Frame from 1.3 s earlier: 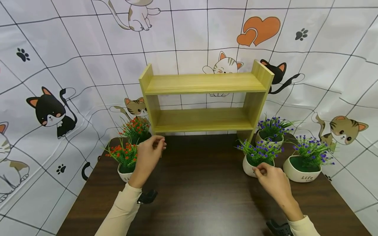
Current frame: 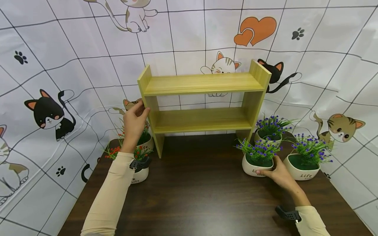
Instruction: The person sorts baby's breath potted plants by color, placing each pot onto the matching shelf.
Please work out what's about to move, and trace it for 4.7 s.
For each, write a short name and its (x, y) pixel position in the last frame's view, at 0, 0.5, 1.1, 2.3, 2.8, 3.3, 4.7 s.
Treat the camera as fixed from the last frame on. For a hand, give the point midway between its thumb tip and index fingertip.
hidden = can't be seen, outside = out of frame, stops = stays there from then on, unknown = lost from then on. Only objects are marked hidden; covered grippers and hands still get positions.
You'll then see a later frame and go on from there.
white pot with purple flowers: (258, 161) (256, 159) (250, 149) (222, 132) (209, 126) (193, 121) (172, 116)
right hand: (260, 161) (261, 160) (254, 151) (226, 134) (213, 128) (197, 123) (174, 115)

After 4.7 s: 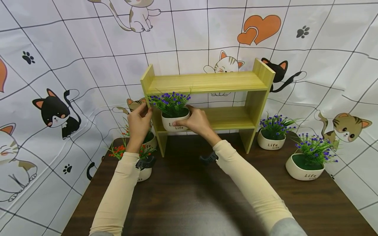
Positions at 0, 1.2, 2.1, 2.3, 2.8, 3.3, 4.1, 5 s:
right hand: (177, 114) (175, 112) (194, 111) (204, 114) (235, 111) (273, 107) (346, 125) (324, 158)

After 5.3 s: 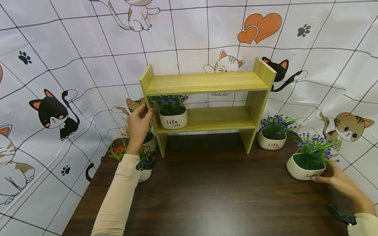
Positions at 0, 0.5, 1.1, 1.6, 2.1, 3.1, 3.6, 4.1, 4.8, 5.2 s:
white pot with purple flowers: (309, 161) (306, 161) (302, 158) (292, 147) (281, 140) (249, 121) (233, 117) (218, 116) (208, 113) (206, 114)
right hand: (308, 164) (309, 165) (308, 161) (298, 153) (284, 147) (252, 128) (238, 122) (223, 120) (211, 116) (208, 116)

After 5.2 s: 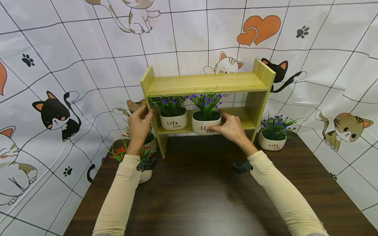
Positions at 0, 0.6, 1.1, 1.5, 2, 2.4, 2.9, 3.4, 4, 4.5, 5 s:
right hand: (209, 117) (208, 115) (206, 111) (206, 111) (207, 111) (212, 109) (231, 113) (263, 119) (300, 125) (295, 135) (280, 136)

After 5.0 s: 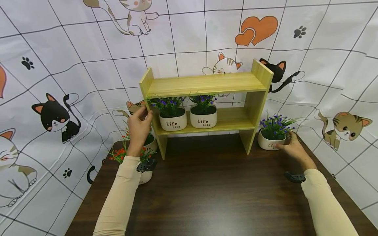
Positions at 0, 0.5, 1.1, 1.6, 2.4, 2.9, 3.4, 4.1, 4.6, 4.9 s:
white pot with purple flowers: (273, 134) (272, 135) (272, 135) (273, 134) (281, 129) (285, 124) (286, 122) (269, 122) (256, 119) (250, 117)
right hand: (279, 136) (276, 138) (276, 139) (277, 138) (283, 133) (286, 131) (288, 129) (273, 130) (263, 125) (254, 121)

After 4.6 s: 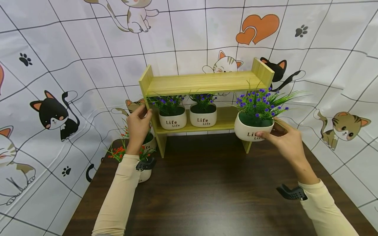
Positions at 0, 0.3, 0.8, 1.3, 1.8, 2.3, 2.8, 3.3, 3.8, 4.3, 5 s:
white pot with purple flowers: (256, 119) (250, 116) (243, 114) (240, 113) (239, 110) stops
right hand: (263, 124) (254, 121) (249, 117) (243, 115) (243, 112) (241, 111) (240, 113) (242, 112) (245, 113) (263, 107) (255, 104)

